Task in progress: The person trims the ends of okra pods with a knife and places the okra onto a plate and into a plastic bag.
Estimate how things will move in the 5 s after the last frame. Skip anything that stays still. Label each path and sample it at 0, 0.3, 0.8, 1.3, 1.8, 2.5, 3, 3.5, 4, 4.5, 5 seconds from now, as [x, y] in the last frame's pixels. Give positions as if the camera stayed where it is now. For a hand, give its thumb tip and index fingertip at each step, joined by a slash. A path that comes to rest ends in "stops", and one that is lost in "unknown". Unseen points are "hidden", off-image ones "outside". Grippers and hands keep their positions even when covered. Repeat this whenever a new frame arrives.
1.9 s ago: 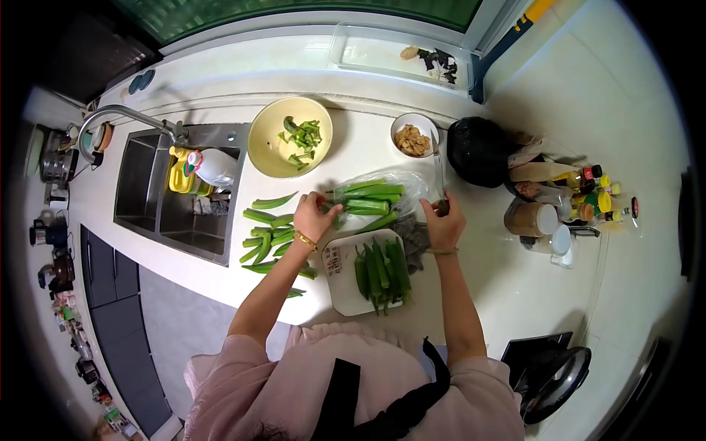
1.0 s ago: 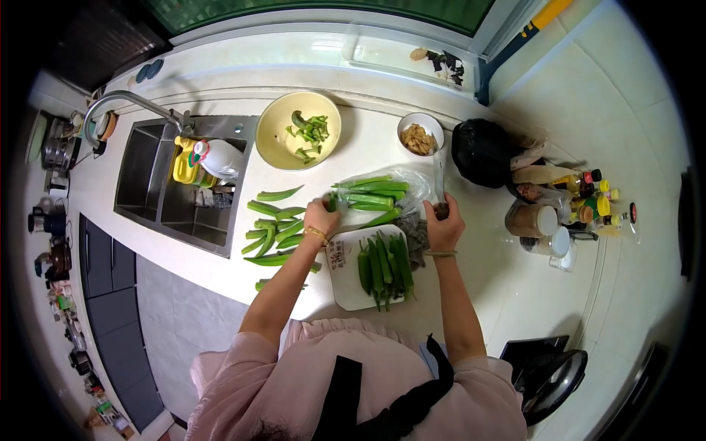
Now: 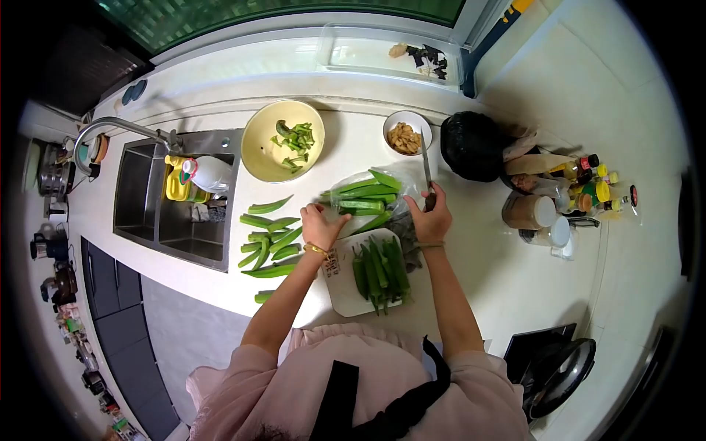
steel cleaver with dark handle: [426, 168] [424, 169] [428, 170] [468, 159] [434, 166] [430, 157] [425, 147] [425, 154] [434, 153] [432, 162] [428, 164]
clear plastic bag: [373, 194] [368, 196] [374, 196] [369, 179] [354, 196] [353, 195] [354, 190] stops
green okra pod: [374, 223] [374, 223] [374, 223] [374, 223] [374, 223] [374, 223] [361, 206] [307, 210] [354, 211] [349, 203] [349, 199]
left hand: [340, 212]/[322, 209] [319, 194]/[325, 202] [354, 200]/[337, 206] [323, 159]/[329, 159] [301, 208]/[301, 192] [340, 235]/[328, 231] [352, 223]/[352, 212] [324, 202]/[324, 202] [364, 207]/[364, 203] [351, 196]/[359, 193] [353, 193]/[348, 186]
right hand: [411, 198]/[432, 184] [414, 196]/[429, 185] [416, 200]/[431, 189] [443, 189]/[458, 182] [418, 206]/[431, 196] [404, 200]/[419, 190] [400, 191]/[415, 181] [400, 200]/[415, 189] [409, 191]/[419, 186] [406, 202]/[417, 194] [402, 205]/[412, 200]

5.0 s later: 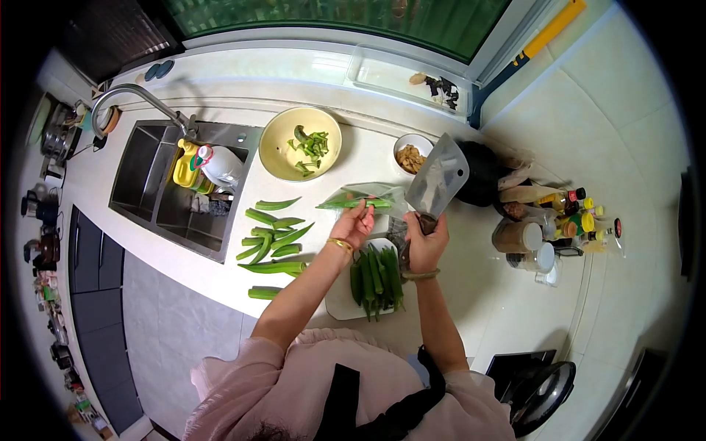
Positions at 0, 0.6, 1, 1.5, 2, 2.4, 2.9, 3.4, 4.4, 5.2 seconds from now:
steel cleaver with dark handle: [437, 180] [454, 175] [448, 175] [459, 213] [472, 229] [340, 234] [278, 210] [332, 157] [281, 177] [352, 147]
green okra pod: hidden hidden hidden [380, 275] [396, 279] [322, 229] [302, 210] [284, 193] hidden [276, 174]
left hand: [361, 201]/[357, 195] [348, 215]/[338, 200] [340, 210]/[334, 198] [375, 283]/[393, 271] [388, 286]/[399, 274] [332, 237]/[334, 216] [289, 219]/[294, 210] [284, 201]/[289, 187] [284, 185]/[282, 163] [271, 160]/[285, 156]
right hand: [410, 213]/[419, 210] [425, 205]/[434, 200] [421, 205]/[431, 204] [438, 241]/[448, 237] [450, 259]/[455, 259] [370, 255]/[369, 239] [316, 218]/[305, 202] [347, 183]/[351, 174] [317, 189]/[310, 170] [348, 183]/[362, 170]

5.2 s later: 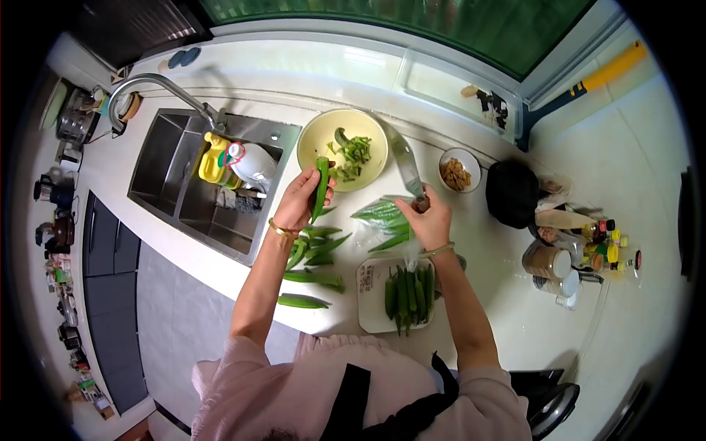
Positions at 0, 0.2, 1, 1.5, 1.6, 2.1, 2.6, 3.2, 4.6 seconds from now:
steel cleaver with dark handle: [405, 163] [436, 196] [463, 210] [499, 185] [504, 185] [512, 200] [494, 197] [473, 192] [482, 221]
clear plastic bag: [386, 223] [386, 223] [417, 241] [427, 252] [433, 256] [457, 271] [431, 257] [421, 247] [411, 247]
green okra pod: [321, 187] [340, 217] [408, 223] hidden hidden hidden hidden hidden hidden
left hand: [317, 172]/[332, 168] [348, 210]/[355, 207] [404, 234]/[410, 212] [365, 235]/[370, 216] [354, 221]/[358, 219] [368, 237]/[372, 234] [380, 246]/[374, 238] [419, 249]/[420, 246] [392, 298]/[410, 290]
right hand: [398, 203]/[413, 188] [408, 246]/[441, 214] [450, 245]/[464, 231] [478, 219]/[491, 206] [482, 218]/[495, 206] [487, 227]/[496, 220] [471, 231]/[484, 219] [455, 233]/[467, 218] [460, 253]/[473, 243]

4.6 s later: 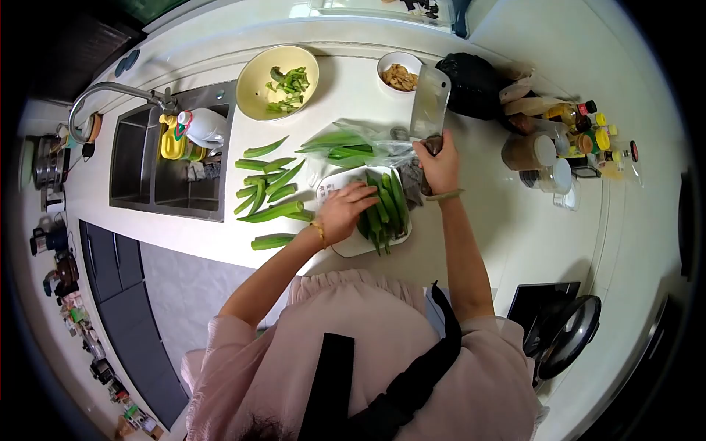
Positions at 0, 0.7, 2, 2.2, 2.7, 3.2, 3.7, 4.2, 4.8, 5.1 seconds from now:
steel cleaver with dark handle: [430, 107] [428, 115] [247, 125] [256, 111] [384, 83] [398, 112] [400, 109] [412, 101] [419, 81] [422, 97]
clear plastic bag: [351, 144] [354, 148] [292, 142] [292, 142] [292, 142] [340, 135] [337, 132] [354, 132] [359, 134] [358, 137]
pair of green okra pods: [370, 207] [365, 216] [257, 148] [263, 137] [302, 151] [357, 152] [357, 150] [356, 141] [356, 143] hidden
left hand: [356, 210]/[372, 197] [359, 228]/[366, 203] [256, 128]/[270, 129] [262, 119]/[275, 120] [300, 153]/[310, 144] [356, 164]/[362, 144] [354, 160]/[362, 138] [341, 157]/[353, 120] [324, 154]/[337, 137] [377, 210]/[365, 205]
right hand: [415, 145]/[427, 133] [415, 148]/[429, 138] [280, 118]/[270, 107] [291, 109]/[281, 95] [371, 112]/[393, 91] [393, 153]/[409, 136] [392, 147]/[398, 136] [400, 137]/[408, 128] [405, 119]/[416, 107] [409, 134]/[423, 120]

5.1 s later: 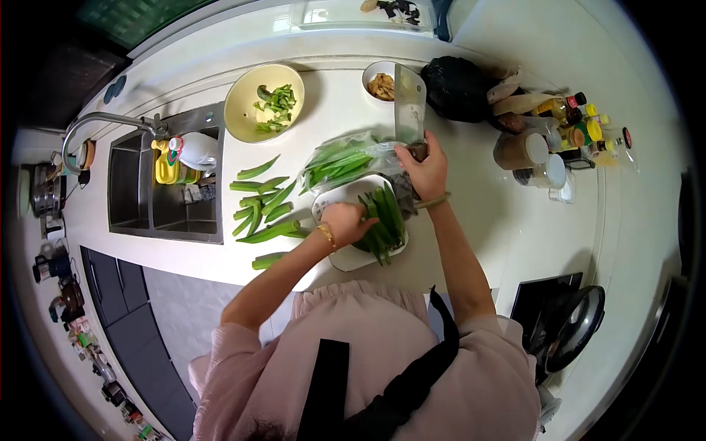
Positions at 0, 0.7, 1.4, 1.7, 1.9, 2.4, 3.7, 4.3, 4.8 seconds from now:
steel cleaver with dark handle: [409, 108] [419, 115] [230, 163] [276, 109] [319, 91] [395, 125] [411, 114] [414, 118] [422, 126]
clear plastic bag: [345, 160] [190, 186] [190, 186] [190, 186] [190, 186] [327, 148] [349, 157] stops
green okra pod: [368, 218] [318, 197] [262, 159] [240, 143] [272, 158] [354, 158] [350, 172] hidden hidden
green okra pod: hidden hidden hidden hidden hidden hidden [370, 221] [372, 223] [381, 231]
left hand: [373, 224]/[361, 219] [322, 185]/[323, 179] [256, 164]/[247, 144] [246, 147]/[245, 136] [280, 162]/[280, 148] [351, 166]/[358, 149] [332, 185]/[334, 172] [372, 247]/[385, 242] [374, 243]/[387, 234]
right hand: [398, 147]/[412, 131] [420, 154]/[425, 139] [267, 147]/[253, 140] [301, 118]/[301, 107] [329, 121]/[344, 102] [394, 163]/[409, 142] [402, 149]/[411, 143] [404, 151]/[412, 145] [417, 157]/[422, 150]

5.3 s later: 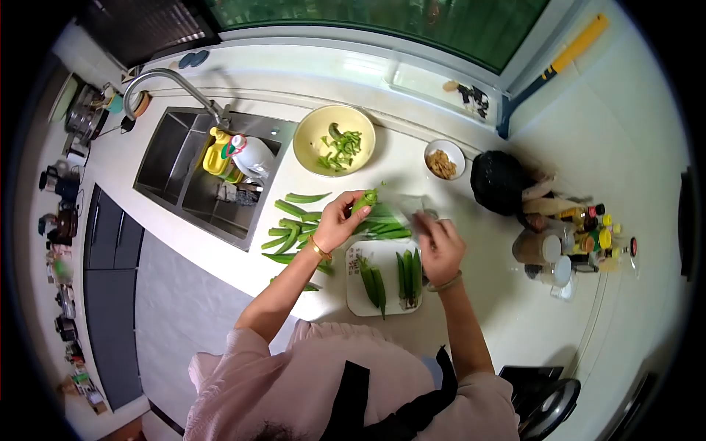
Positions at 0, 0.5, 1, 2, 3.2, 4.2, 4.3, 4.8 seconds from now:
steel cleaver with dark handle: [402, 209] [322, 197] [335, 164] [454, 210] [446, 203] [451, 201] [452, 203] [463, 213]
clear plastic bag: [384, 222] [384, 222] [384, 222] [393, 217] [390, 216] [398, 220] stops
green okra pod: [363, 203] [339, 190] [314, 177] [358, 234] [401, 221] hidden hidden hidden
pair of green okra pods: [411, 273] [411, 273] [411, 273] [411, 273] [411, 273] [397, 284] [399, 279] [376, 241]
left hand: [365, 213]/[364, 195] [332, 200]/[328, 179] [321, 179]/[321, 170] [359, 222]/[368, 206] [400, 231]/[412, 207] [383, 283]/[397, 274] [389, 283]/[399, 272] [382, 244]/[390, 241]
right hand: [424, 231]/[423, 214] [361, 203]/[347, 187] [368, 181]/[360, 170] [428, 243]/[449, 234] [430, 236]/[446, 226] [438, 235]/[452, 227] [438, 236]/[452, 228] [443, 241]/[457, 236]

